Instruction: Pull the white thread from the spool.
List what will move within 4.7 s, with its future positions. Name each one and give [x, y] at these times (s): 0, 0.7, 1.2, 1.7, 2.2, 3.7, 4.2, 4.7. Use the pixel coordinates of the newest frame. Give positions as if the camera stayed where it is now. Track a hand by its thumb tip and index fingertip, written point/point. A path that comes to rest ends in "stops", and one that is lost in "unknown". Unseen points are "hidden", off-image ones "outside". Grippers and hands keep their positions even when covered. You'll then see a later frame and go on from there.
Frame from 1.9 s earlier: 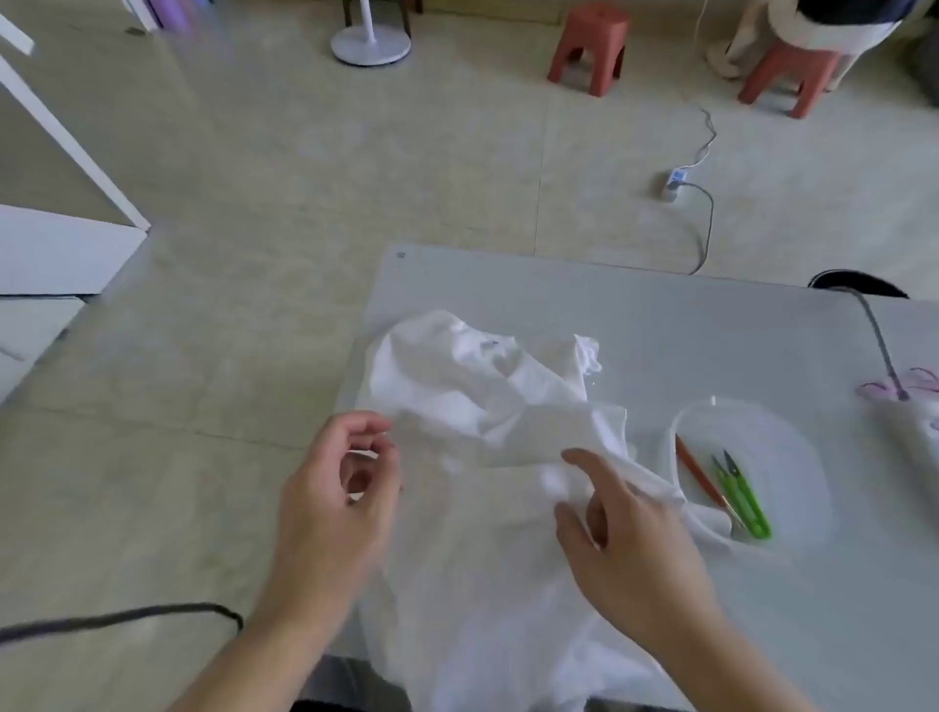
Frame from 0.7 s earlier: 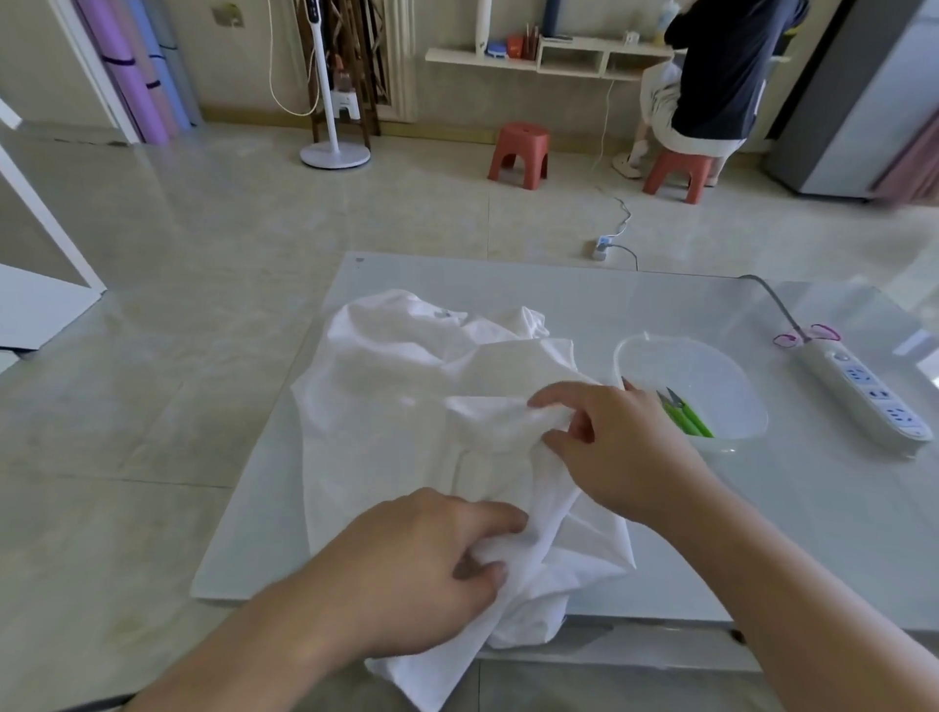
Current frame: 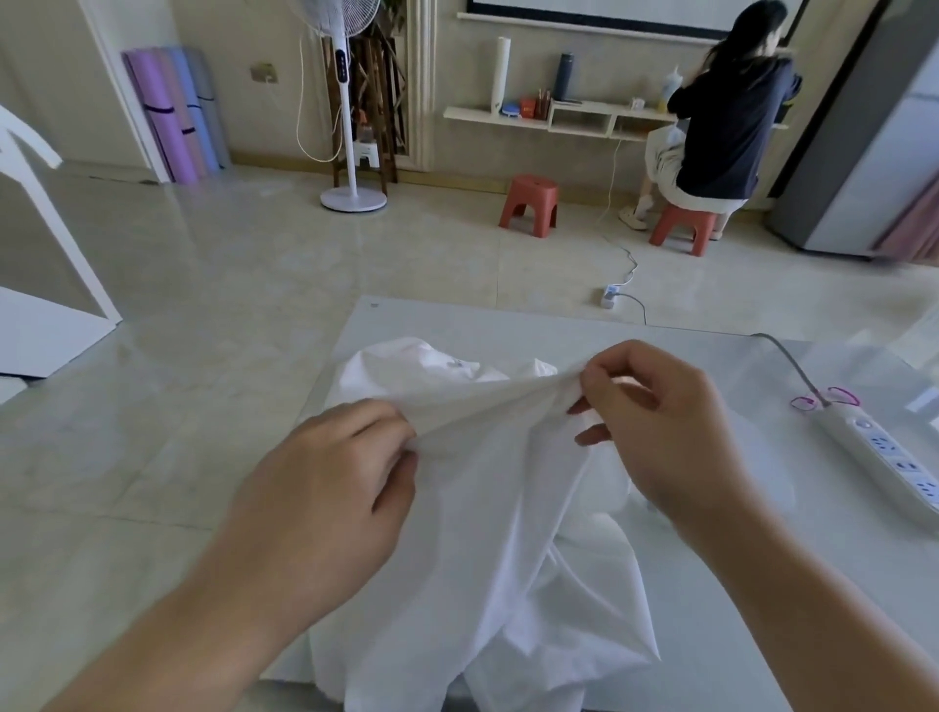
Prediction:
white shirt: [477, 514] [478, 520] [494, 496] [477, 523] stops
white thread spool with green core: [682, 502] [682, 502] [682, 502] [644, 473] [598, 439] [540, 489] [543, 493] [539, 510]
left hand: [402, 458]/[404, 461] [437, 508]/[456, 508] [567, 478]/[588, 474] [612, 511]/[635, 503] [600, 452]/[610, 442] [552, 458]/[581, 510] [548, 459]/[587, 507] [558, 493]/[567, 522]
right hand: [594, 376]/[583, 390] [615, 455]/[587, 439] [745, 455]/[720, 450] [680, 503]/[668, 495] [622, 445]/[627, 431] [617, 478]/[609, 478] [616, 467]/[611, 476] [607, 472]/[601, 486]

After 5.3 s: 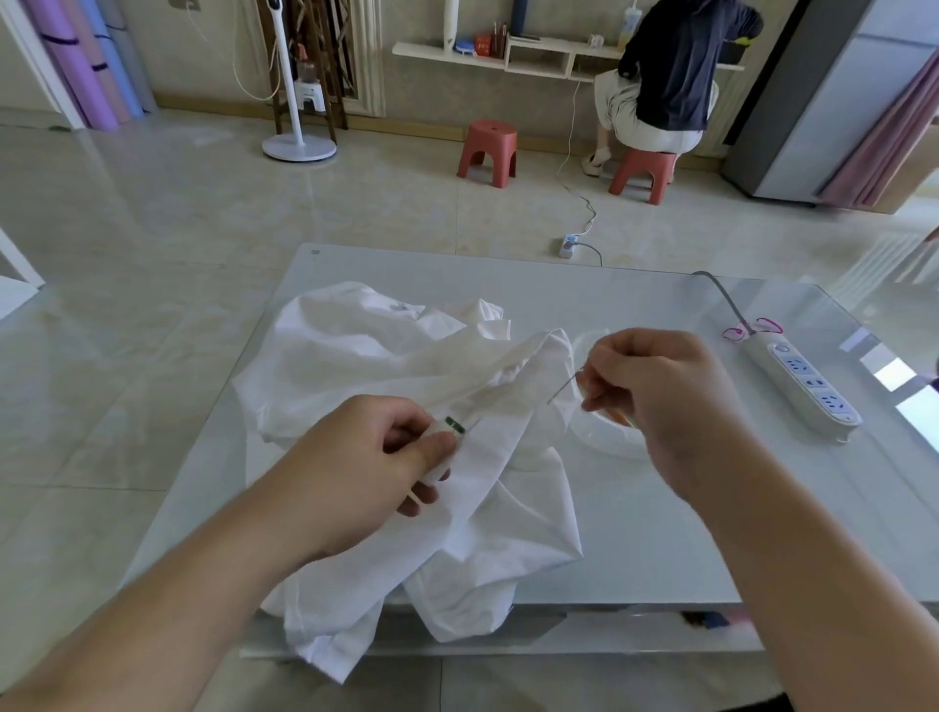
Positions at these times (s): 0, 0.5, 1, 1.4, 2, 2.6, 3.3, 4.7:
white thread spool with green core: [439, 449] [459, 443] [480, 423] [492, 407] [494, 406] [505, 400] [501, 416] [469, 382]
sewing needle: [562, 388] [522, 501] stops
left hand: [447, 432]/[449, 456] [461, 419]/[470, 444] [468, 415]/[497, 429] [494, 439]/[515, 412] [449, 390]/[453, 391] [464, 399]/[471, 390] [424, 379]/[431, 412] [457, 387]/[475, 399]
right hand: [597, 367]/[588, 377] [544, 468]/[542, 483] [546, 427]/[525, 416] [500, 423]/[487, 384] [513, 434]/[488, 386] [523, 431]/[496, 380] [525, 443]/[490, 391] [498, 431]/[468, 408]

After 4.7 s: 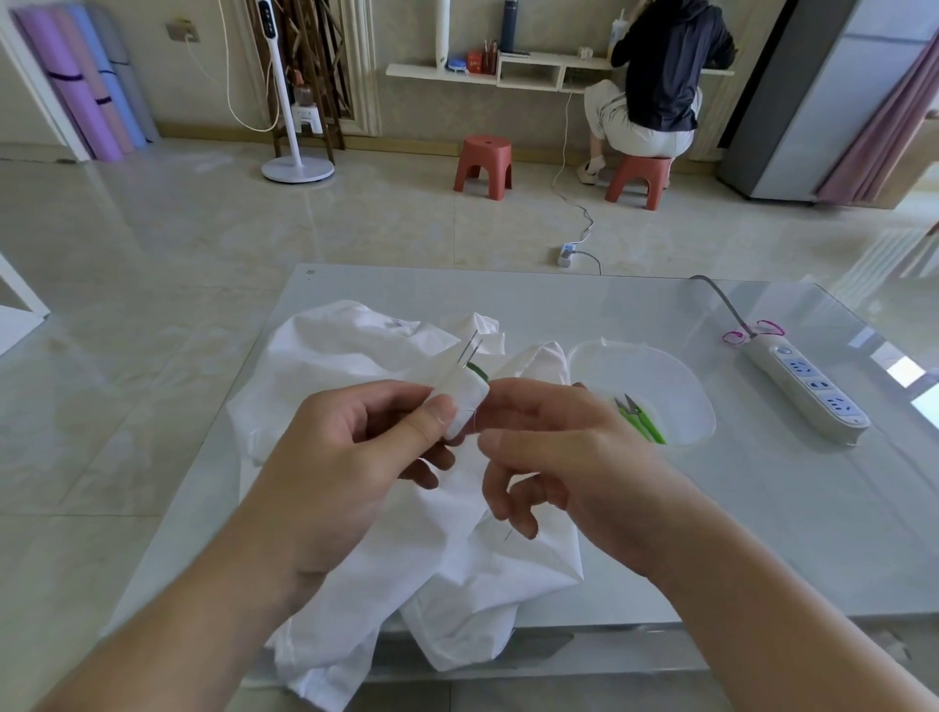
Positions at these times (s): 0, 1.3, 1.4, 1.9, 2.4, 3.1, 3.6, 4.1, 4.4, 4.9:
white thread spool with green core: [456, 401] [402, 377] [394, 381] [391, 392] [394, 391] [353, 361] [365, 356] [422, 369] [416, 375] [392, 368]
left hand: [444, 406]/[464, 418] [378, 377]/[401, 378] [376, 381]/[388, 380] [375, 388]/[384, 385] [379, 386]/[390, 388] [342, 360]/[343, 359] [354, 361]/[356, 354] [402, 374]/[420, 371] [406, 382]/[400, 366] [374, 372]/[382, 367]
right hand: [489, 450]/[458, 427] [561, 393]/[551, 404] [566, 389]/[557, 401] [602, 352]/[606, 356] [581, 370]/[587, 392] [607, 437]/[595, 445] [666, 493]/[630, 494] [447, 472]/[429, 397] [486, 426]/[481, 447] [576, 398]/[570, 416]

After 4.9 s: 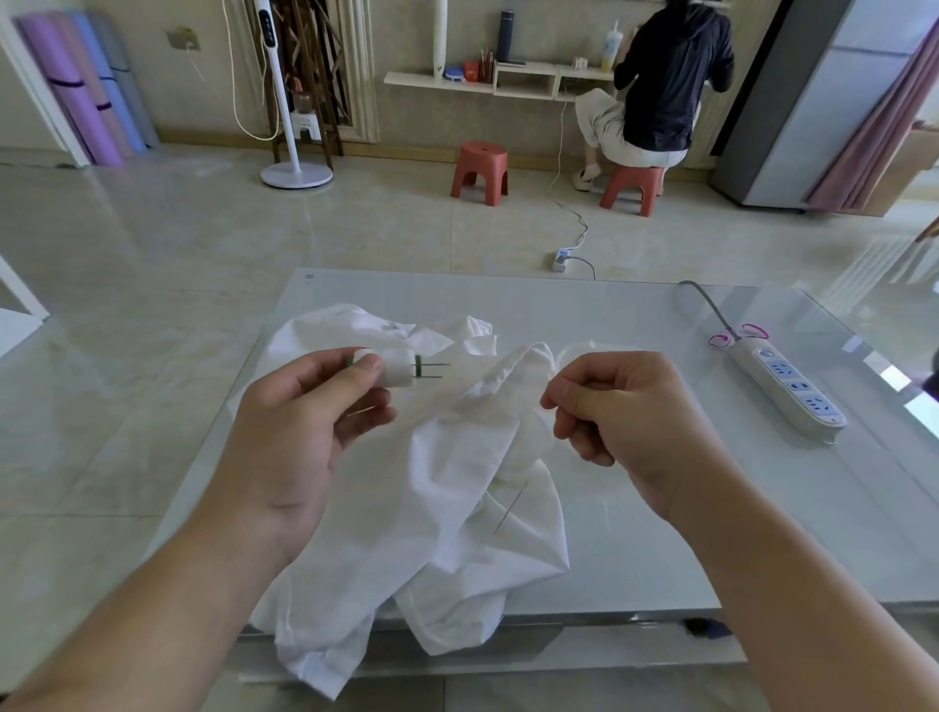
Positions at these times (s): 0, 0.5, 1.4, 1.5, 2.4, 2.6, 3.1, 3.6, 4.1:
white thread spool with green core: [387, 367] [347, 348] [425, 396] [420, 396] [348, 357] [336, 350] [353, 351] [387, 362] [430, 391]
left hand: [370, 370]/[378, 366] [333, 347]/[335, 347] [396, 389]/[422, 385] [393, 388]/[422, 382] [329, 352]/[341, 354] [317, 347]/[322, 356] [333, 347]/[347, 351] [366, 359]/[376, 358] [408, 388]/[419, 383]
right hand: [562, 396]/[555, 412] [580, 441]/[583, 467] [476, 405]/[476, 421] [497, 396]/[494, 412] [608, 357]/[600, 383] [622, 361]/[610, 383] [600, 386]/[566, 386] [627, 460]/[599, 463] [510, 441]/[474, 356]

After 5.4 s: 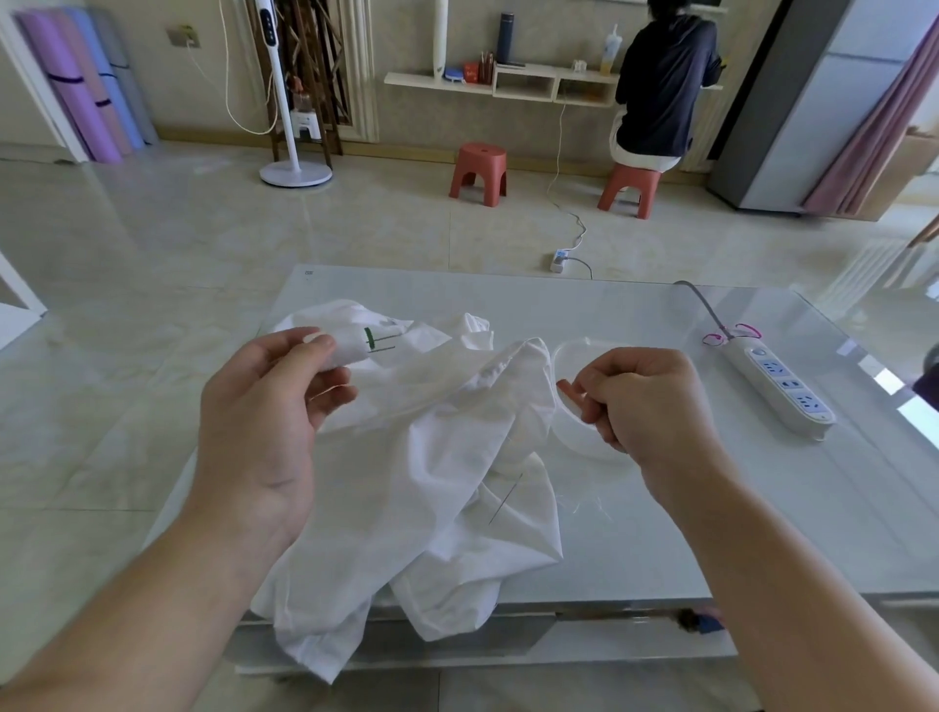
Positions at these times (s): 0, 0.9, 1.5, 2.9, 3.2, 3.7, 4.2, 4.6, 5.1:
white thread spool with green core: [340, 346] [386, 361] [382, 378] [353, 338] [383, 356] [356, 351] [340, 354] [318, 337] [309, 325]
left hand: [325, 343]/[326, 339] [359, 358]/[382, 352] [362, 365]/[372, 365] [329, 338]/[337, 334] [350, 353]/[374, 347] [333, 343]/[343, 348] [318, 343]/[326, 353] [296, 333]/[299, 347] [291, 324]/[283, 322]
right hand: [599, 395]/[577, 397] [451, 443]/[411, 346] [499, 366]/[483, 389] [517, 394]/[497, 333] [408, 419]/[383, 368] [477, 377]/[460, 395] [568, 345]/[550, 357] [605, 351]/[586, 354] [569, 412]/[546, 414]

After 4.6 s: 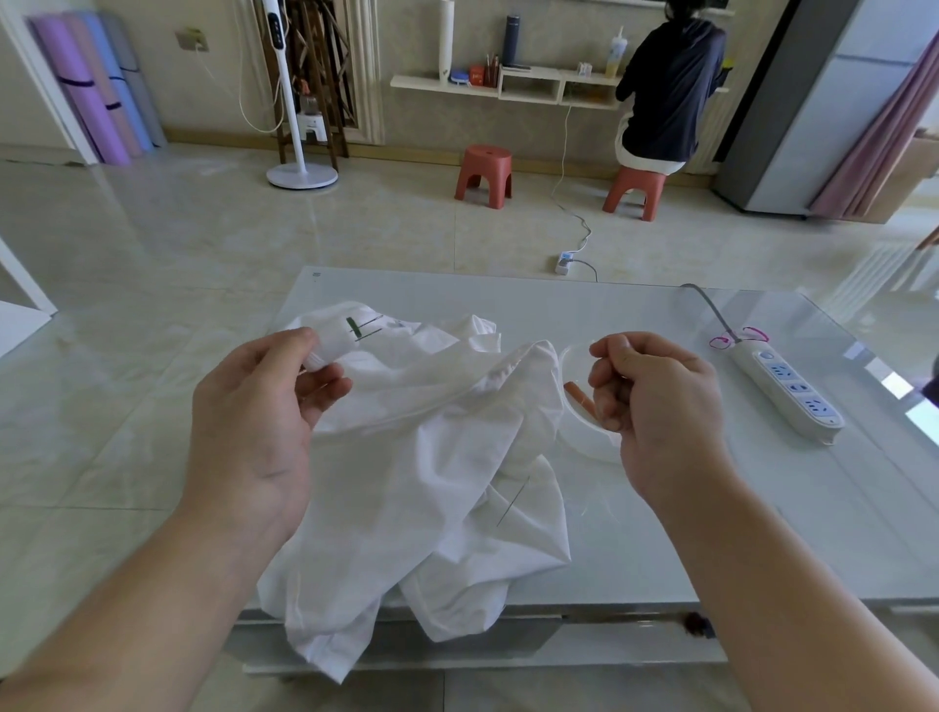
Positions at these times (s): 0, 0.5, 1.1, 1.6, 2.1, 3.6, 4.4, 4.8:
white thread spool with green core: [330, 339] [321, 327] [389, 330] [446, 312] [425, 309] [416, 322] [478, 365] [501, 387]
green thread snips: [628, 417] [628, 417] [628, 417] [623, 390] [619, 365] [528, 349] [609, 407] [617, 411]
left hand: [309, 335]/[311, 349] [303, 326]/[295, 324] [368, 338]/[381, 320] [445, 332]/[442, 293] [424, 322]/[423, 286] [407, 330]/[412, 294] [449, 349]/[476, 351] [488, 366]/[500, 375]
right hand: [614, 354]/[595, 357] [578, 414]/[554, 416] [658, 391]/[627, 383] [587, 388]/[632, 398] [615, 352]/[601, 350] [527, 362]/[531, 340] [622, 388]/[623, 376] [496, 397]/[504, 374]

